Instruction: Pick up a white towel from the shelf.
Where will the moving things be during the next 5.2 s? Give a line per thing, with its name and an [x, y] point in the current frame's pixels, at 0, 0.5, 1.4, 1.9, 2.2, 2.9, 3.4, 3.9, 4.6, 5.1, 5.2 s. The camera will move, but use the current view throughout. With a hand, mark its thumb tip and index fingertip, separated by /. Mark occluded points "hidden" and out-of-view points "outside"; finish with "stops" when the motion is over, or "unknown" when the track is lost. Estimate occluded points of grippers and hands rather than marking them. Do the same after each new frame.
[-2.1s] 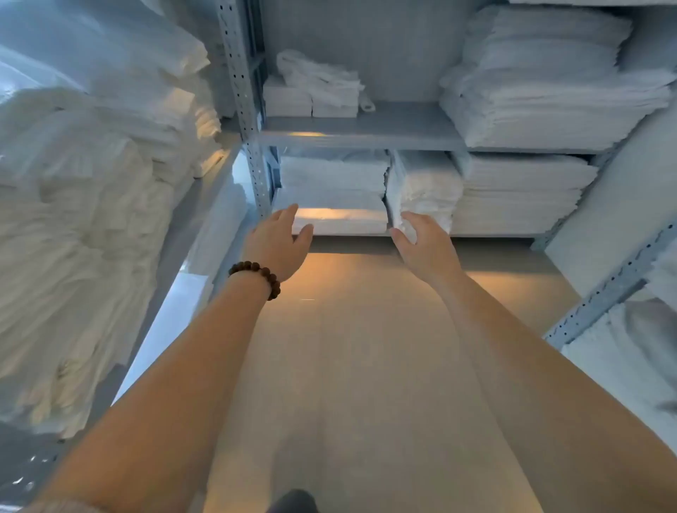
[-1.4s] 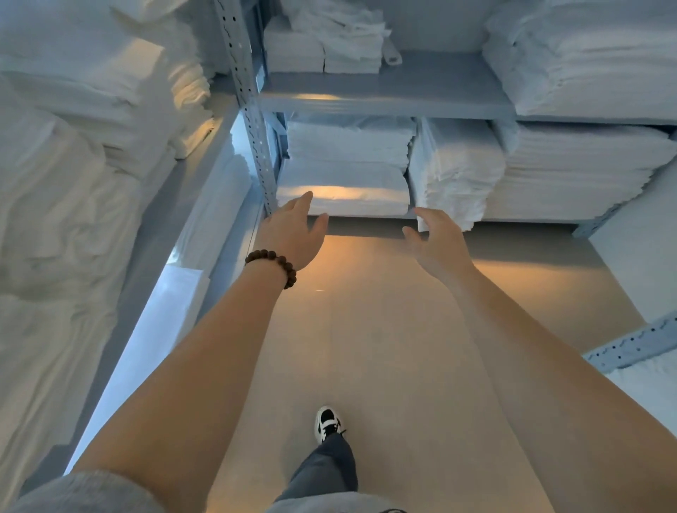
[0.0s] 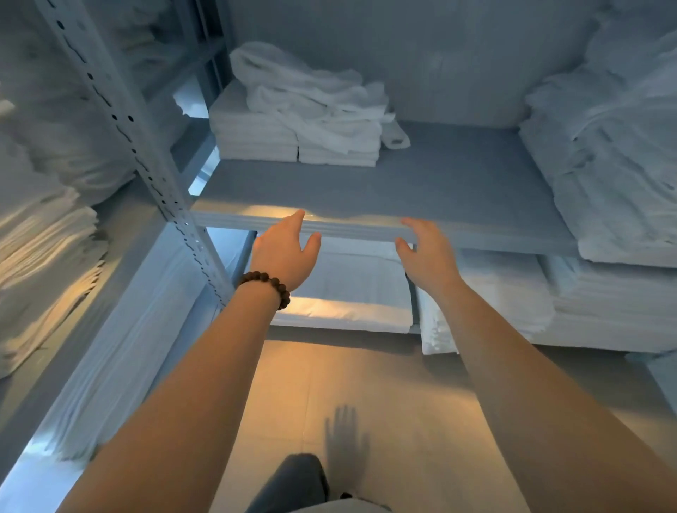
bunch of crumpled white towels: [301, 88] [301, 88] [301, 88] [301, 88] [294, 87] [297, 75] [304, 79] [267, 132] [290, 167] stops
left hand: [316, 230]/[301, 207] [307, 166]/[294, 151] [288, 105]/[272, 81] [283, 122]/[285, 57] [284, 102]/[283, 72] [281, 63]/[292, 52] [275, 81]/[285, 64] [236, 140]/[246, 122] [271, 145]/[264, 126] [285, 101]/[273, 83] [282, 106]/[278, 95]
right hand: [398, 236]/[402, 217] [367, 180]/[372, 166] [332, 117]/[335, 106] [313, 124]/[315, 69] [306, 129]/[305, 77] [319, 100]/[329, 71] [344, 107]/[336, 82] [307, 157]/[295, 129] [269, 170]/[273, 133] [296, 108]/[304, 85] [296, 114]/[303, 90]

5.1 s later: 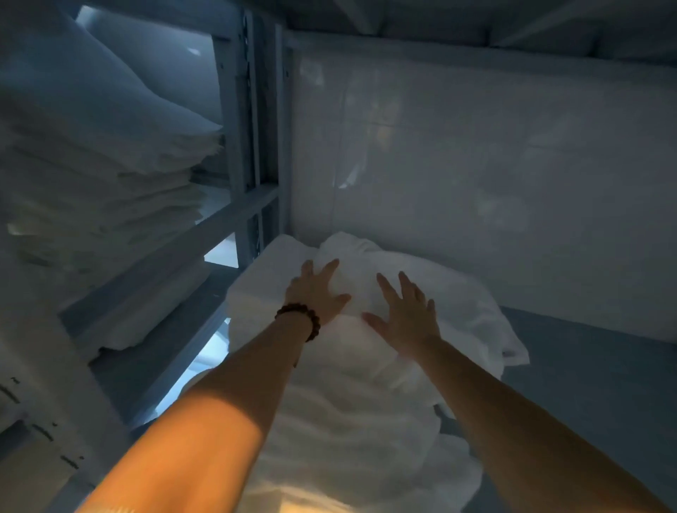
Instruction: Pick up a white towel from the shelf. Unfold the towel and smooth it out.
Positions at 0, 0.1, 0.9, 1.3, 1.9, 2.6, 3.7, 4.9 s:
white hand towel: [428, 296] [428, 296] [492, 347] [646, 393] outside outside outside outside
left hand: [349, 294]/[334, 262] [342, 297]/[337, 277] [464, 309]/[494, 305] [651, 357]/outside outside outside outside outside
right hand: [365, 311]/[382, 273] [363, 317]/[379, 278] [514, 311]/[507, 282] outside outside outside outside outside

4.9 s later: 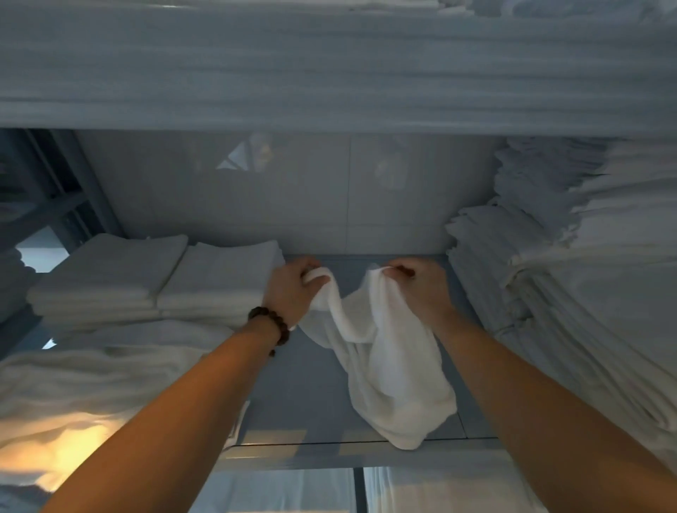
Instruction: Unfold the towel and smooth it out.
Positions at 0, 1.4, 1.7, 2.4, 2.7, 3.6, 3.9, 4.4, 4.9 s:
white hand towel: [386, 354] [335, 349] [330, 348] [322, 337] [334, 337] [337, 379] [332, 374] [328, 377] [331, 380]
left hand: [325, 276]/[321, 269] [330, 257]/[316, 265] [309, 251]/[294, 261] [302, 233]/[288, 244] [305, 248]/[297, 255] [309, 297]/[321, 265] [301, 290]/[297, 289] [302, 294]/[300, 286] [308, 295]/[309, 291]
right hand: [388, 271]/[384, 268] [363, 281]/[358, 273] [388, 314]/[385, 319] [368, 329]/[372, 337] [389, 308]/[388, 313] [320, 301]/[321, 300] [314, 293]/[314, 290] [301, 289]/[307, 291] [307, 301]/[307, 298]

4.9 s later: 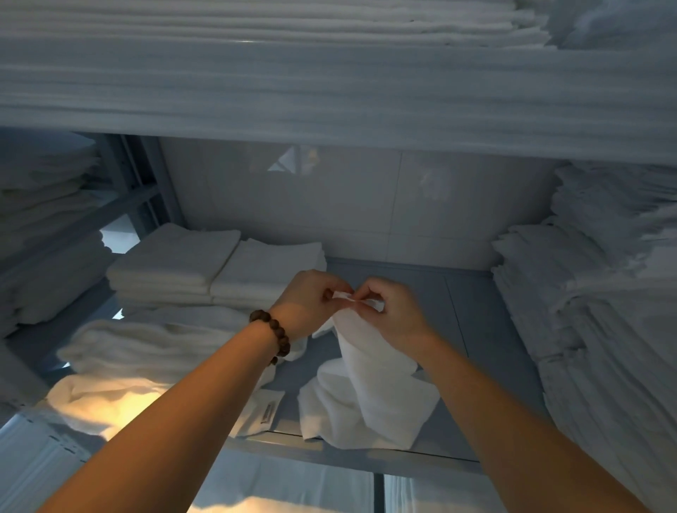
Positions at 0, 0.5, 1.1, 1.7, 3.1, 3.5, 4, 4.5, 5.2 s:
white hand towel: [368, 381] [347, 400] [279, 434] [283, 394] [292, 430] [294, 488] outside outside [389, 484]
left hand: [353, 296]/[354, 293] [305, 303]/[317, 296] [255, 301]/[270, 289] [210, 237]/[225, 228] [136, 281]/[146, 272] [113, 338]/[127, 333] outside [15, 371]/[46, 352] [283, 365]/[286, 362]
right hand: [352, 303]/[352, 300] [327, 345]/[334, 352] [322, 400]/[348, 422] [375, 402]/[386, 401] [510, 413]/[527, 429] [579, 449]/[584, 453] outside outside [522, 406]/[520, 400]

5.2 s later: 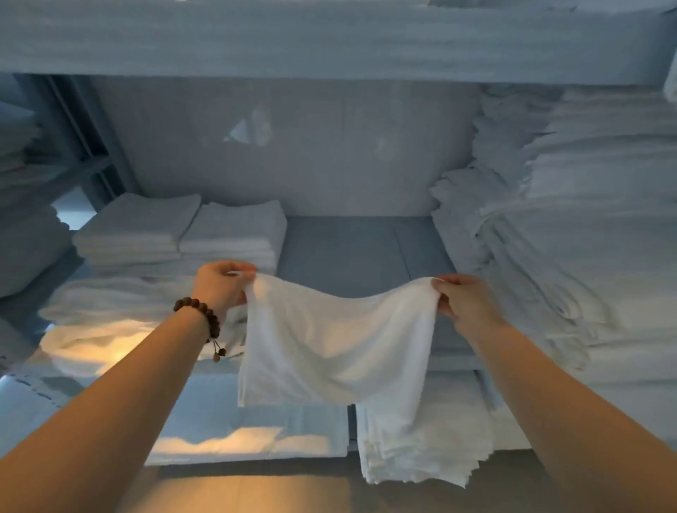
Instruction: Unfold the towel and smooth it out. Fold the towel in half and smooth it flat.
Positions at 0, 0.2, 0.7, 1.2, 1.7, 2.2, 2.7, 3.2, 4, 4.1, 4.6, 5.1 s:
white hand towel: [341, 347] [328, 345] [270, 371] [228, 317] [238, 305] [259, 306] [281, 288] [343, 291] [340, 290] [337, 285] stops
left hand: [252, 275]/[254, 272] [293, 269]/[294, 268] [317, 282]/[307, 280] [262, 245]/[269, 239] [203, 244]/[208, 233] [246, 252]/[248, 246] [276, 234]/[283, 225] [300, 240]/[311, 232] [343, 282]/[341, 263] [347, 293]/[343, 272] [344, 276]/[337, 257] [346, 273]/[345, 257]
right hand: [432, 284]/[431, 281] [377, 278]/[379, 274] [306, 275]/[306, 277] [330, 317]/[328, 294] [351, 253]/[356, 249] [385, 252]/[393, 243] [407, 252]/[408, 243] [395, 234]/[397, 232] [360, 276]/[361, 263] [355, 285]/[359, 269] [351, 274]/[357, 259] [350, 268]/[353, 255]

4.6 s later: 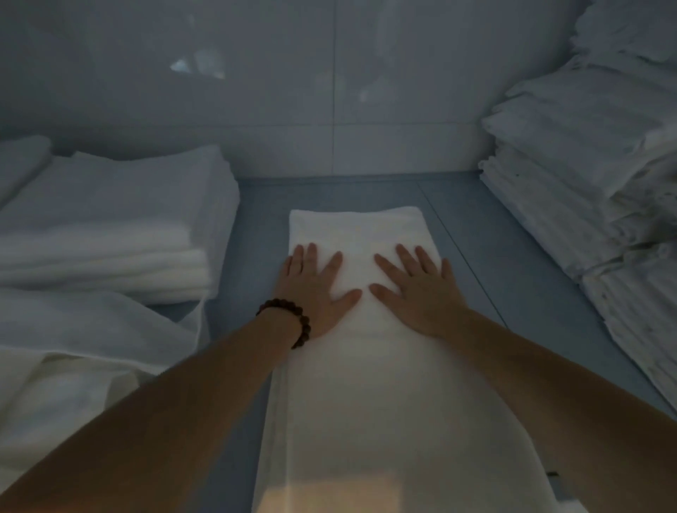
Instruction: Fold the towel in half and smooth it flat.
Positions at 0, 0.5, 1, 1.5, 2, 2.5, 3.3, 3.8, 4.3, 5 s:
white hand towel: [379, 354] [379, 354] [379, 354] [421, 334] [428, 355] [404, 354] [386, 346] [371, 333] stops
left hand: [359, 290]/[338, 249] [361, 281]/[355, 249] [351, 453]/[342, 390] [327, 497]/[368, 442] outside/[342, 451] [336, 350]/[343, 334] [308, 294]/[321, 279] [300, 261]/[300, 255] [338, 246]/[330, 221] [335, 311]/[315, 275]
right hand: [373, 284]/[378, 251] [368, 271]/[368, 243] [447, 430]/[437, 368] [542, 472]/[491, 404] [564, 511]/[483, 440] [422, 387]/[416, 325] [387, 311]/[388, 271] [374, 280]/[372, 250] [352, 245]/[345, 224] [415, 300]/[416, 268]

